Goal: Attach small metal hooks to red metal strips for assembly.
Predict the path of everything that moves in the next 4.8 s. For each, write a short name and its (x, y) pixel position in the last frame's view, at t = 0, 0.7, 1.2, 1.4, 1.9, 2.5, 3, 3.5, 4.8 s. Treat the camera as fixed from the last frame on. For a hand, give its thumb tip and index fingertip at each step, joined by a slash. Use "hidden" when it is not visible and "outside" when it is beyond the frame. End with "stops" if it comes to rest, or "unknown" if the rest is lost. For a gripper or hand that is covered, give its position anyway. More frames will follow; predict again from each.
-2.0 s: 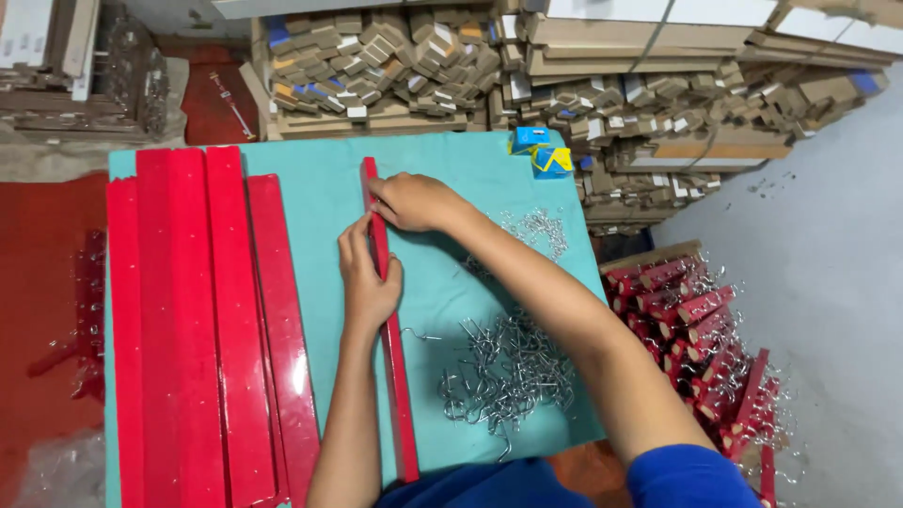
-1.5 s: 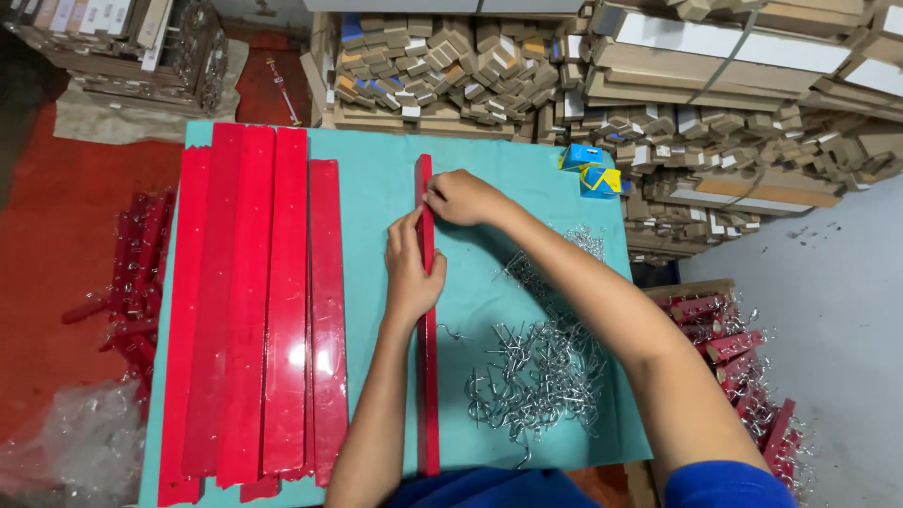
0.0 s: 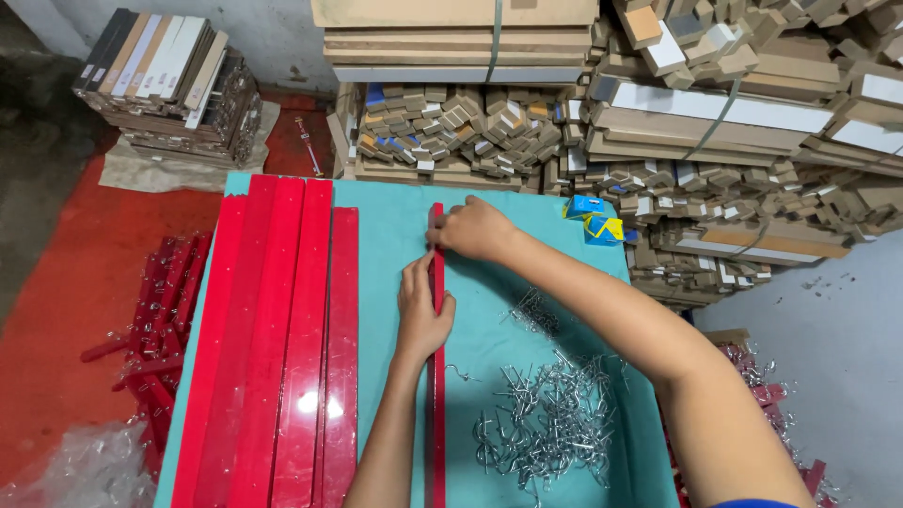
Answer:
long red strip: (436, 353) (437, 349) (438, 351) (439, 345) (437, 352) (438, 328) (448, 324) stops
small metal eye screw: hidden hidden hidden hidden hidden hidden (532, 293) (566, 337) (446, 405)
left hand: (447, 299)/(435, 252) (446, 297)/(433, 249) (447, 298)/(434, 254) (448, 301)/(435, 254) (445, 299)/(434, 252) (445, 271)/(450, 241) (456, 296)/(451, 251) (466, 448)/(440, 381) (473, 470)/(441, 382)
right hand: (445, 240)/(443, 239) (441, 246)/(449, 247) (450, 245)/(449, 247) (442, 250)/(454, 251) (464, 249)/(468, 256) (529, 285)/(529, 283) (538, 295)/(535, 293) (570, 338)/(573, 324) (448, 407)/(454, 406)

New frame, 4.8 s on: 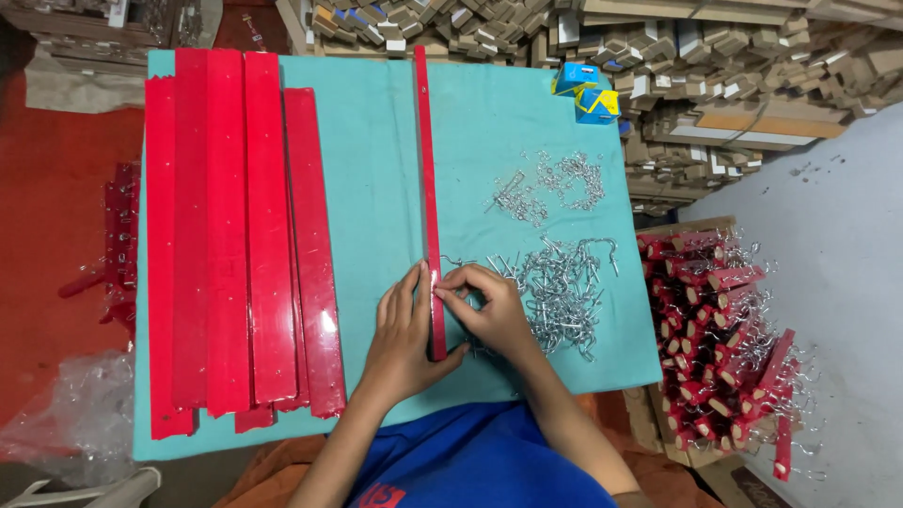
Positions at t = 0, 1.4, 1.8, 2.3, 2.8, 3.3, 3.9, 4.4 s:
right hand: (436, 291)/(443, 289) (433, 297)/(439, 293) (435, 292)/(450, 309) (436, 297)/(436, 293) (431, 300)/(442, 298) (435, 291)/(455, 306) (432, 294)/(449, 299) (443, 296)/(442, 294)

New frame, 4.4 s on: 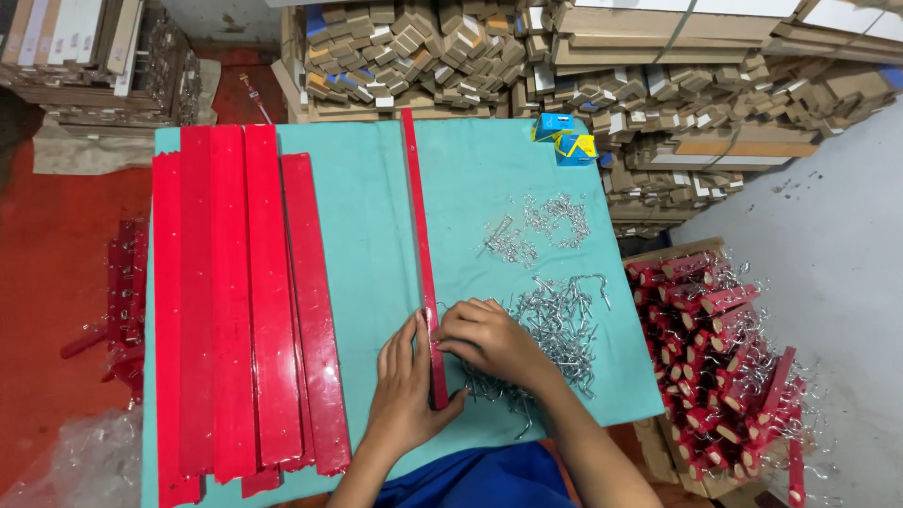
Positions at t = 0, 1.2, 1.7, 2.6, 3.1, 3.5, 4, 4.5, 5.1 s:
left hand: (469, 389)/(422, 315) (460, 397)/(419, 320) (466, 390)/(420, 318) (460, 394)/(421, 317) (462, 385)/(424, 318) (453, 394)/(422, 321) (450, 383)/(417, 318) (426, 381)/(409, 324) (448, 394)/(408, 320)
right hand: (440, 344)/(439, 341) (430, 348)/(439, 354) (427, 338)/(435, 336) (431, 335)/(451, 345) (435, 344)/(434, 339) (435, 335)/(444, 349) (426, 341)/(425, 339) (511, 301)/(514, 273) (580, 268)/(592, 256)

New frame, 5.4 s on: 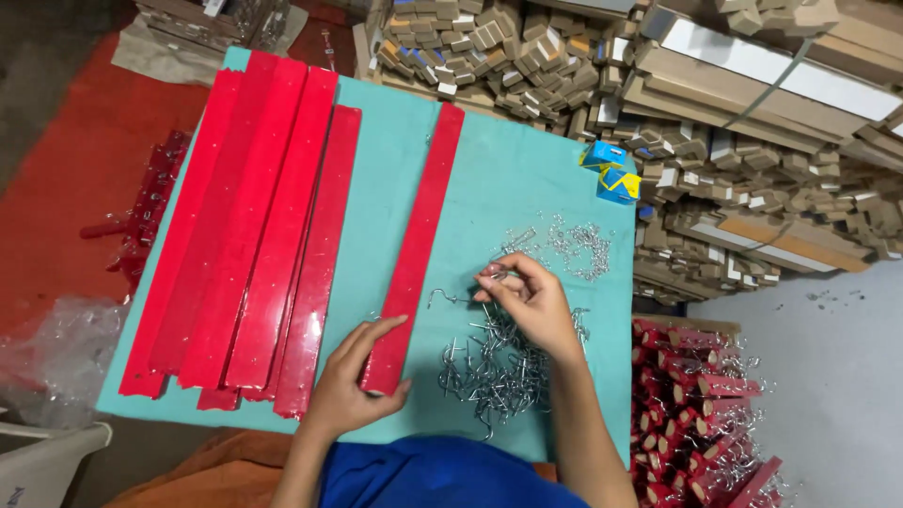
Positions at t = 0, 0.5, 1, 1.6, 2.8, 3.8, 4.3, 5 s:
long red strip: (416, 243) (278, 352) (426, 199) (431, 221) (432, 216) (435, 215) (440, 235) (437, 242)
small metal eye screw: (374, 315) (401, 196) (431, 63) (417, 113) stops
metal wire hook: (497, 274) (533, 284) (556, 301) (478, 209) (421, 152) (428, 185) stops
metal wire hook: hidden hidden hidden hidden hidden hidden (478, 239) (463, 166)
left hand: (408, 379)/(403, 319) (265, 353)/(315, 322) (450, 56)/(440, 64) (418, 169)/(417, 147) (434, 188)/(424, 155) (437, 194)/(423, 148) (442, 214)/(435, 169) (449, 213)/(432, 160)
right hand: (485, 285)/(491, 275) (503, 289)/(505, 286) (513, 301)/(511, 297) (461, 244)/(462, 232) (439, 200)/(441, 193) (465, 289)/(459, 272) (485, 244)/(486, 232) (465, 158)/(463, 156)

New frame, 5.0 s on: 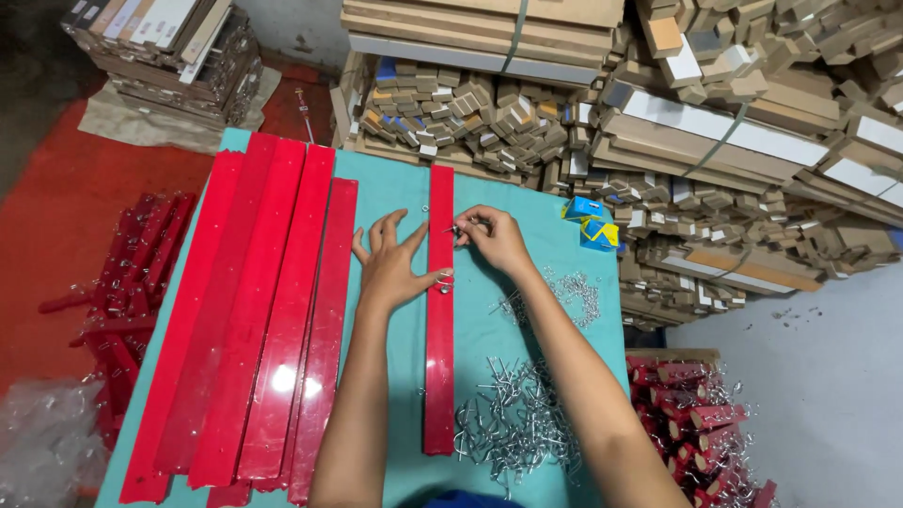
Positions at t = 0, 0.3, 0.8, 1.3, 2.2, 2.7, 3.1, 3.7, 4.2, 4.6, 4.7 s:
metal wire hook: hidden hidden hidden hidden hidden (518, 332) (495, 265) (466, 237) (468, 184) (461, 186) (460, 186)
left hand: (448, 278)/(427, 227) (451, 276)/(428, 227) (450, 278)/(428, 227) (451, 269)/(427, 244) (442, 273)/(427, 265) stops
right hand: (459, 223)/(455, 220) (461, 224)/(457, 221) (443, 233)/(444, 230) (450, 233)/(444, 231) (485, 383)/(498, 369) (515, 343)/(528, 341) (509, 268)/(522, 274) (461, 254)/(469, 229) (463, 182)/(462, 178) stops

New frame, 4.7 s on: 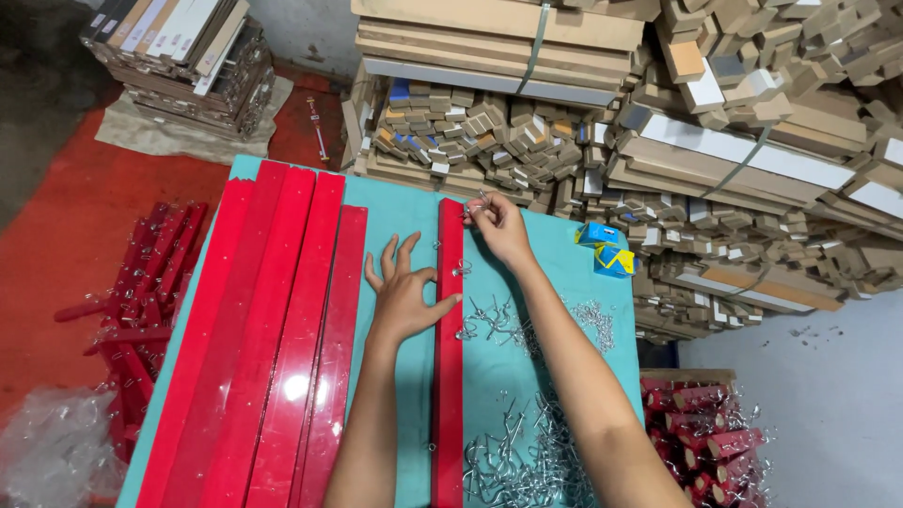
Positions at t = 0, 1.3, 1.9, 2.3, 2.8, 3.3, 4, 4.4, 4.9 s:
long red strip: (450, 353) (440, 325) stops
metal wire hook: (473, 210) (452, 200) stops
metal wire hook: hidden (483, 319) (494, 362) (465, 384) (459, 384) (451, 383) stops
left hand: (457, 304)/(437, 287) (450, 278)/(432, 268) (448, 285)/(430, 264) stops
right hand: (472, 208)/(470, 203) (484, 333)/(473, 314) (484, 367)/(483, 360) (461, 385)/(463, 384) (453, 388)/(460, 394) (442, 392)/(453, 385) (522, 331)/(517, 334) (544, 331)/(535, 334) (534, 339)/(534, 321)

